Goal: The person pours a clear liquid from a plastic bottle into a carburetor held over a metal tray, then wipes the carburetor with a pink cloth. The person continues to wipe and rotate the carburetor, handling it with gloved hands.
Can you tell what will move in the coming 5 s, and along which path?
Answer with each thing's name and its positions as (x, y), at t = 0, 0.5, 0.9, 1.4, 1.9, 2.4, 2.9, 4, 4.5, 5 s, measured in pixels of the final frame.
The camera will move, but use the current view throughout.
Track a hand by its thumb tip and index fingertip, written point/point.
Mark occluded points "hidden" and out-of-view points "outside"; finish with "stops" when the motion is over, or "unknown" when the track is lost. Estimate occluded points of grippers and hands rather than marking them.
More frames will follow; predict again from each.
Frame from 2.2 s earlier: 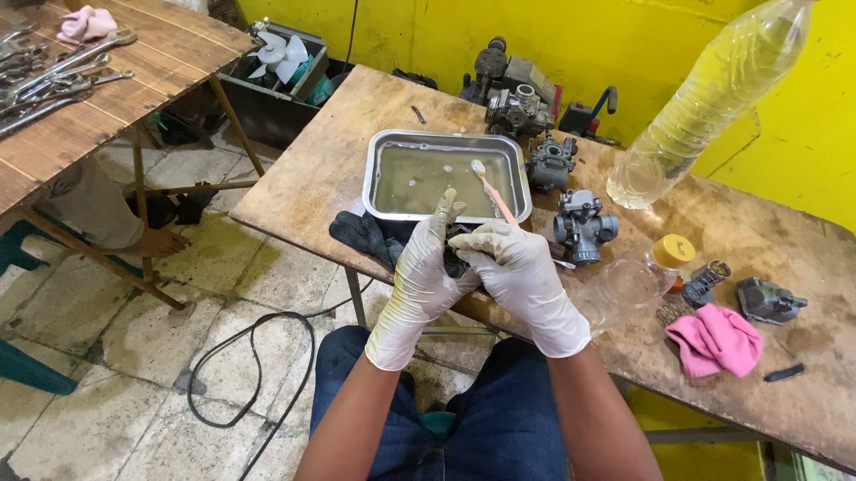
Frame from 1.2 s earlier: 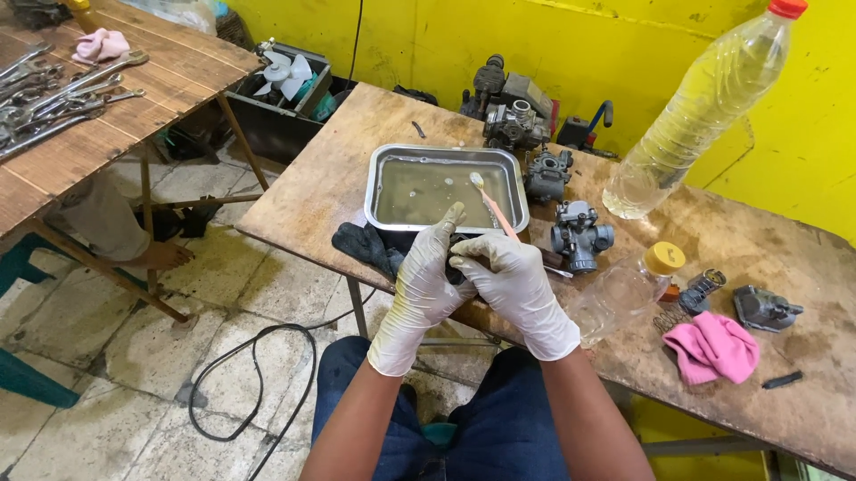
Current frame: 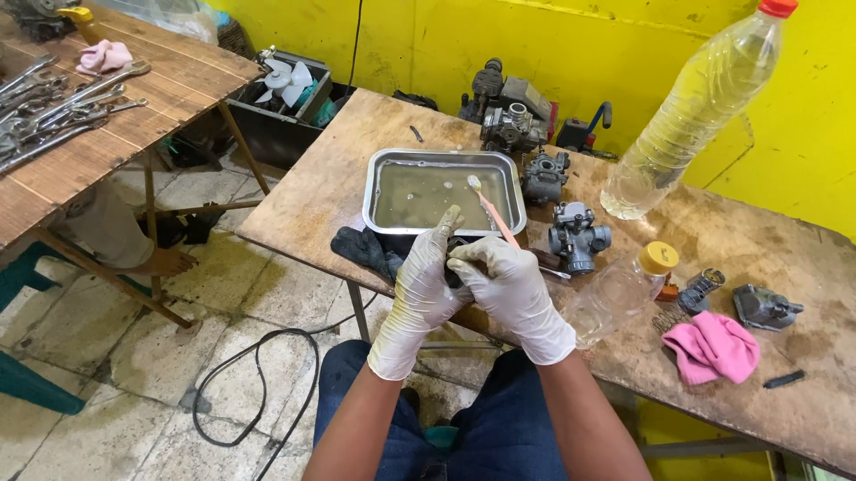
small clear bottle with yellow cap: (615, 294) (615, 294) (615, 294) (615, 294) (615, 294) (615, 294) (615, 294) (679, 212) (656, 218) (656, 218)
right hand: (453, 260)/(451, 250) (449, 263)/(446, 250) (446, 267)/(447, 248) (446, 264)/(449, 248) (446, 262)/(446, 248) (445, 265)/(445, 252) (447, 262)/(453, 247) (633, 227)/(681, 213) (632, 262)/(652, 253) (617, 281)/(622, 282)

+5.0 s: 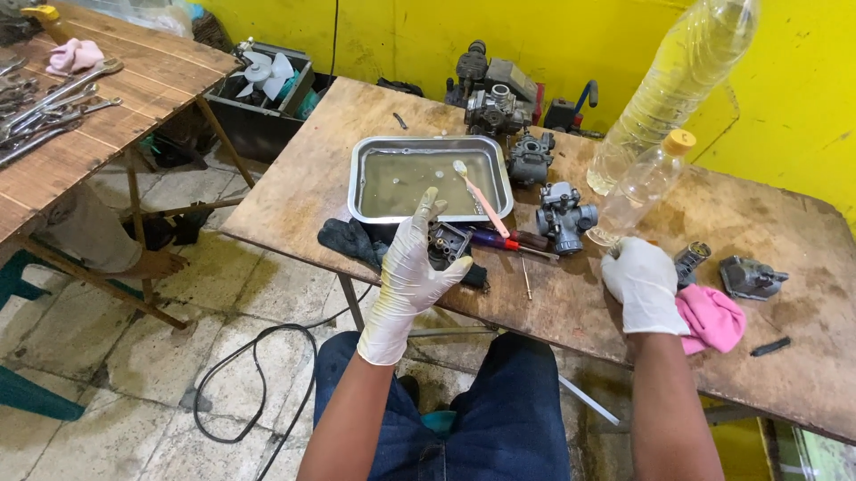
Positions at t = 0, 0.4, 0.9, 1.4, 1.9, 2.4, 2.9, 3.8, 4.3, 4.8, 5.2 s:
dark metal carburetor body: (447, 246) (447, 244) (441, 243) (441, 243) (443, 244) (443, 244) (444, 246) (409, 237) (444, 241) stops
left hand: (467, 262)/(433, 190) (468, 262)/(435, 188) (464, 256)/(433, 186) (461, 255)/(433, 186) (458, 262)/(435, 187) (459, 258)/(434, 188) (465, 273)/(429, 189) (427, 234)/(387, 191) (469, 265)/(430, 190) (476, 263)/(440, 192) (446, 222)/(433, 188)
right hand: (605, 257)/(610, 258) (503, 257)/(501, 244) (450, 244)/(448, 232) (446, 248)/(444, 235) (446, 261)/(444, 236) (446, 249)/(444, 236) (502, 261)/(499, 256) (467, 257)/(460, 256) (475, 232)/(475, 226) (465, 225)/(461, 218) (480, 246)/(474, 246)

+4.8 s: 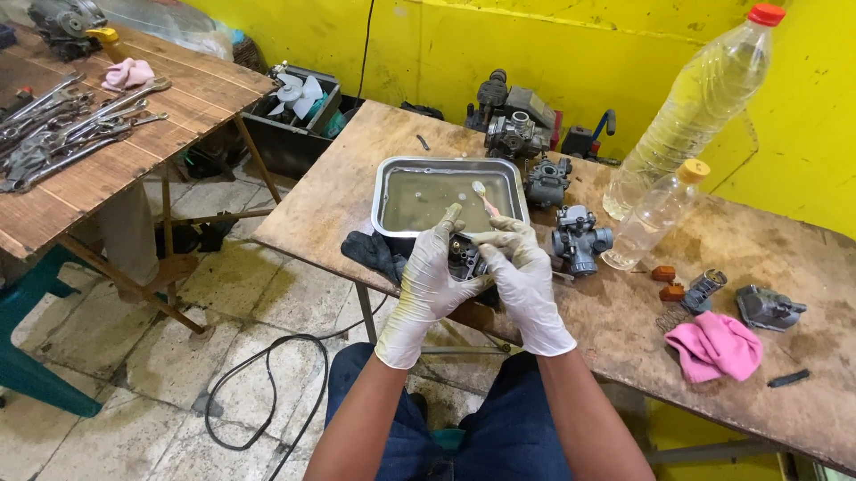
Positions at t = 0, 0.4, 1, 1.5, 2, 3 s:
left hand: (492, 280)/(460, 211) (465, 239)/(453, 207) (431, 224)/(445, 218) (417, 238)/(437, 235) (422, 241)/(438, 236) (436, 239)/(450, 228)
right hand: (483, 243)/(479, 237) (496, 265)/(491, 265) (516, 251)/(513, 249) (520, 248)/(518, 246) (518, 246)/(517, 245) (501, 280)/(495, 280)

